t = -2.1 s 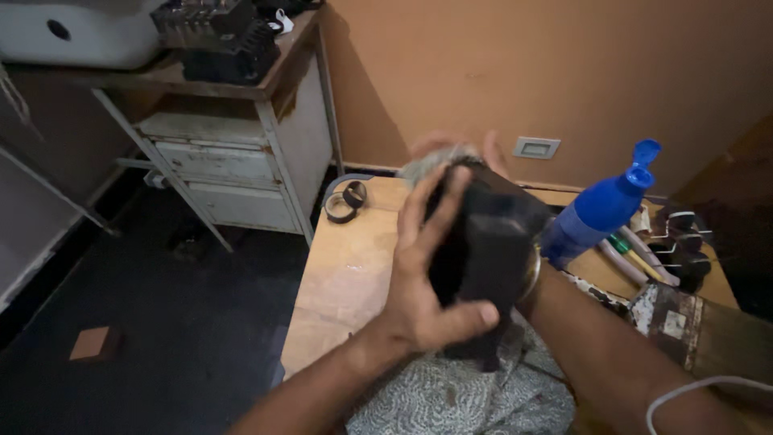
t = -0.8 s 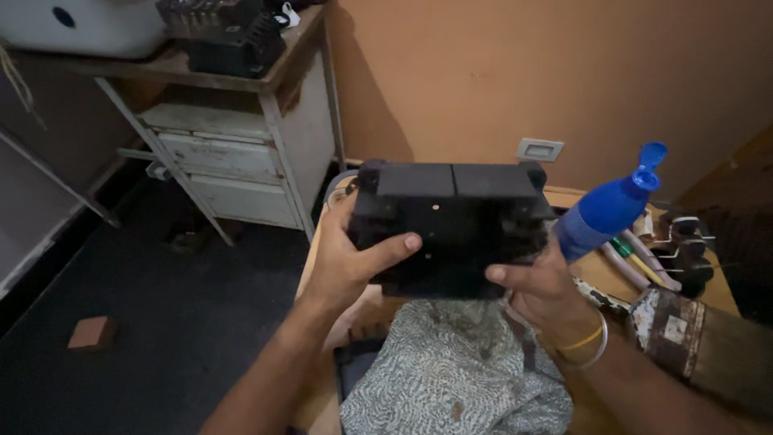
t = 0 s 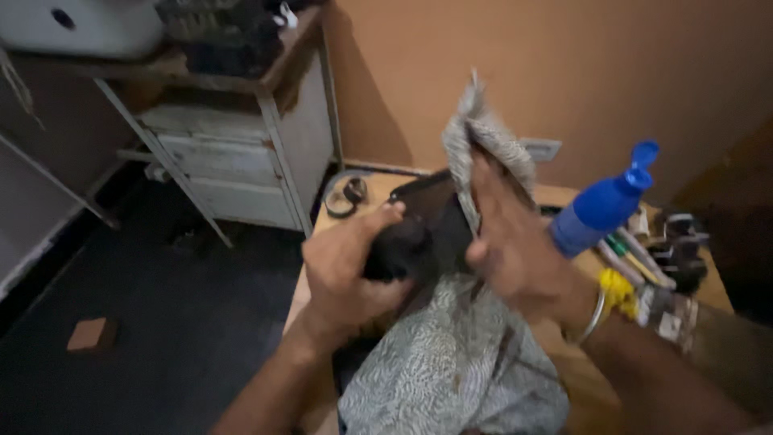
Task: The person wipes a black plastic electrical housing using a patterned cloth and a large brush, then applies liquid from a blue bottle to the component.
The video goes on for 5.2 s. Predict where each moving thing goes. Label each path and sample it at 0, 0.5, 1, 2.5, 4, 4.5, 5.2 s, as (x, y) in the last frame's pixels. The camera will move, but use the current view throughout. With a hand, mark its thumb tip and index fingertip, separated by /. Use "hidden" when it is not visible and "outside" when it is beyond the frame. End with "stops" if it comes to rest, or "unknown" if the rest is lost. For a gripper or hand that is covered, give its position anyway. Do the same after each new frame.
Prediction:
black plastic electrical housing: (429, 227) (408, 192) (441, 214) (484, 289) (475, 202) (475, 220) (472, 230)
grey patterned cloth: (453, 332) (449, 348) (477, 375) (477, 375) (492, 385) (530, 375) (478, 391)
blue flip-cap bottle: (598, 211) (598, 211) (598, 211) (543, 241) (595, 211) stops
left hand: (409, 255)/(391, 213) (406, 221)/(375, 187) (394, 207)/(411, 194) (441, 265)/(450, 248) (402, 173)/(438, 183) (424, 201)/(437, 188) (412, 206)/(438, 204)
right hand: (458, 260)/(465, 165) (503, 280)/(500, 269) (677, 398)/(660, 320) (559, 266)/(538, 213) (611, 331)/(649, 315) (676, 381)/(678, 366) (641, 434)/(616, 414)

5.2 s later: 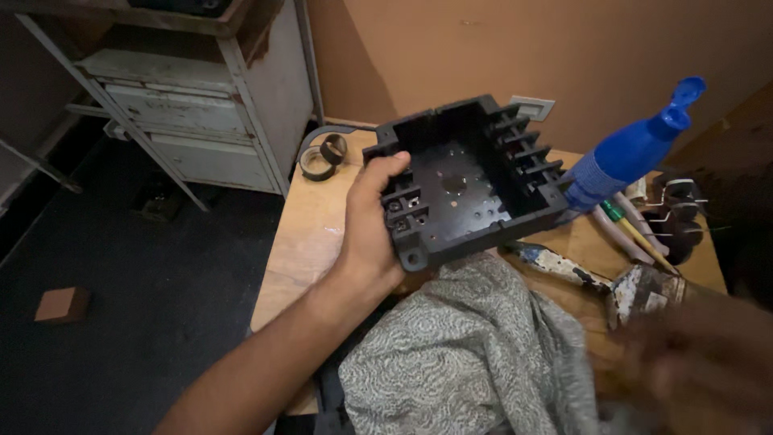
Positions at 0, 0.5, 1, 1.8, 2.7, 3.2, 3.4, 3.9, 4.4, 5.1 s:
black plastic electrical housing: (465, 184) (464, 193) (457, 193) (453, 195) (461, 203) (463, 224) (464, 217) (470, 228) (488, 227) (485, 231)
grey patterned cloth: (465, 356) (465, 356) (465, 356) (465, 356) (470, 337) (476, 344) (468, 342) (467, 350) (468, 352) (461, 360)
large worn paintbrush: (643, 296) (644, 274) (689, 301) (665, 399) stops
left hand: (399, 156)/(427, 155) (403, 167)/(417, 156) (405, 170)/(407, 155) (397, 166)/(404, 160) (423, 181)/(415, 164) (435, 196)/(430, 173) (435, 194)/(426, 171) (437, 204)/(440, 173) (445, 203)/(454, 165) (448, 197)/(469, 170)
right hand: (623, 390)/(598, 370) (619, 314)/(624, 284) (648, 315)/(653, 287) (625, 308)/(633, 278) (530, 231)/(513, 219) (488, 302)/(459, 201) (510, 334)/(499, 230) (497, 334)/(502, 213) (509, 333)/(484, 299) (481, 338)/(465, 244)

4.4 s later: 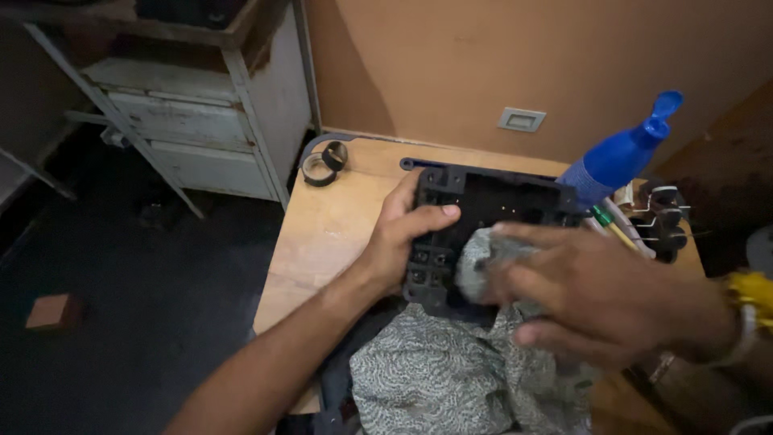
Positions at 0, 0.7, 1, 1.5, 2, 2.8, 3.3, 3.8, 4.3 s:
black plastic electrical housing: (489, 236) (486, 240) (484, 231) (467, 237) (473, 243) (465, 242) (468, 246) (469, 241) (470, 240)
grey patterned cloth: (471, 356) (466, 362) (470, 356) (472, 355) (481, 356) (484, 346) (492, 345) (485, 351) (484, 352)
left hand: (449, 213)/(457, 178) (452, 207)/(471, 183) (444, 203)/(460, 177) (446, 205)/(450, 183) (453, 194)/(458, 191) (472, 209)/(460, 189) (461, 199)/(465, 194) (474, 205)/(461, 186) (482, 207)/(462, 182)
right hand: (511, 336)/(485, 305) (486, 339)/(468, 251) (512, 343)/(490, 303) (469, 307)/(490, 233) (519, 281)/(558, 273) (487, 189)/(503, 175) (510, 204)/(507, 194) (494, 216)/(489, 194) (494, 210)/(503, 183)

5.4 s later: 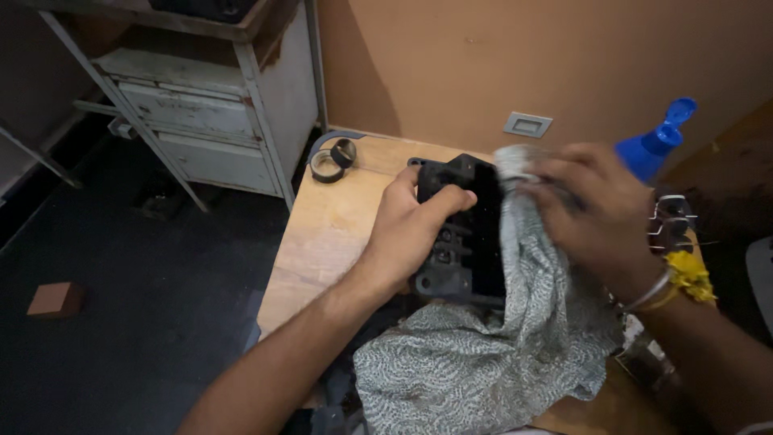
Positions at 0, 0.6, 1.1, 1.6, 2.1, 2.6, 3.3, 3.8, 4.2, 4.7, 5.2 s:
black plastic electrical housing: (481, 230) (484, 241) (486, 233) (485, 233) (474, 235) (480, 220) (469, 216) (470, 214) (468, 188) (455, 184) (455, 182)
left hand: (464, 193)/(458, 186) (489, 207)/(466, 185) (479, 198)/(465, 183) (486, 202)/(470, 183) (463, 196)/(467, 193) (454, 192)/(459, 175) (459, 198)/(451, 166) (462, 203)/(446, 162) (444, 184)/(429, 143) (434, 180)/(419, 136) (428, 179)/(416, 141)
right hand: (531, 186)/(541, 165) (508, 176)/(503, 167) (535, 173)/(531, 159) (524, 193)/(508, 177) (489, 186)/(509, 159) (551, 157)/(572, 158) (476, 231)/(461, 213) (501, 259)/(480, 247) (474, 253)/(487, 246) (484, 229)/(461, 202) (463, 211)/(442, 195)

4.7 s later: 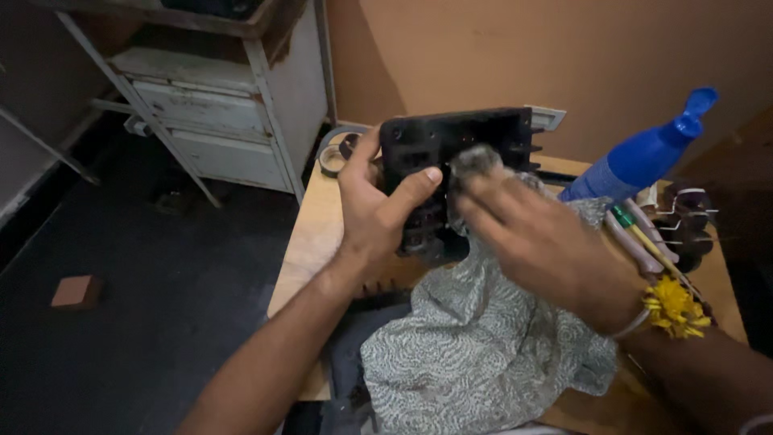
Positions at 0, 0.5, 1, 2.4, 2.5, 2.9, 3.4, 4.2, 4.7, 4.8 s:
black plastic electrical housing: (457, 179) (457, 177) (452, 188) (471, 218) (471, 214) (458, 206) (456, 175) (458, 199) (455, 186) (448, 181)
grey patterned cloth: (489, 332) (485, 338) (480, 340) (473, 366) (472, 364) (475, 356) (477, 343) (477, 355) (472, 355) (472, 351)
left hand: (434, 175)/(419, 130) (428, 175)/(417, 136) (424, 169)/(422, 145) (438, 192)/(447, 176) (439, 191)/(446, 176) (437, 178)/(444, 165) (407, 166)/(412, 138) (442, 183)/(434, 140) (438, 192)/(421, 129) (435, 190)/(409, 124)
right hand: (488, 225)/(464, 198) (466, 206)/(444, 191) (445, 282)/(453, 162) (471, 335)/(438, 247) (480, 340)/(442, 247) (460, 301)/(463, 188) (463, 279)/(441, 216) (474, 286)/(483, 222) (468, 250)/(495, 201) (476, 233)/(482, 202)

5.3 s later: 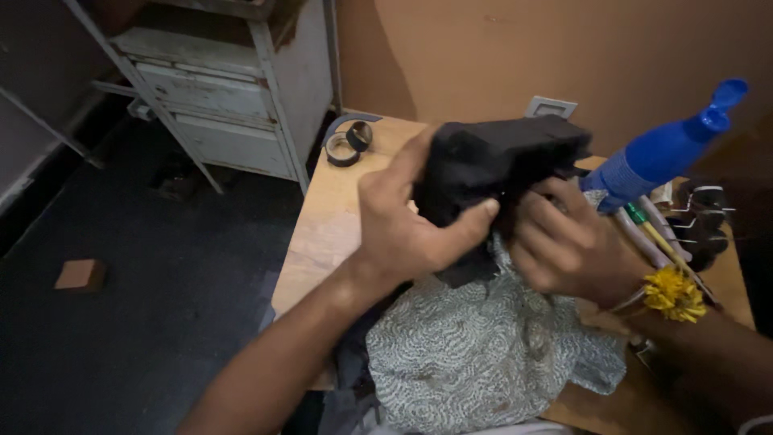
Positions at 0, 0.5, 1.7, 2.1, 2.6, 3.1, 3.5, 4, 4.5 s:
black plastic electrical housing: (493, 184) (493, 164) (474, 139) (478, 128) (468, 137) (484, 145) (471, 142) (474, 155) (462, 152)
grey patterned cloth: (481, 350) (526, 331) (489, 327) (483, 331) (498, 329) (477, 334) (481, 344) (472, 345) (476, 341)
left hand: (486, 198)/(458, 133) (469, 198)/(431, 118) (444, 183)/(399, 110) (447, 182)/(396, 107) (413, 174)/(374, 98) (450, 195)/(409, 118) (419, 170)/(386, 105) (410, 179)/(387, 103) (407, 154)/(400, 113)
right hand: (525, 238)/(523, 220) (633, 248)/(581, 243) (495, 244)/(483, 216) (502, 244)/(501, 219) (561, 270)/(610, 252) (510, 219)/(493, 185) (507, 303)/(469, 290) (455, 235)/(440, 204) (448, 257)/(454, 244)

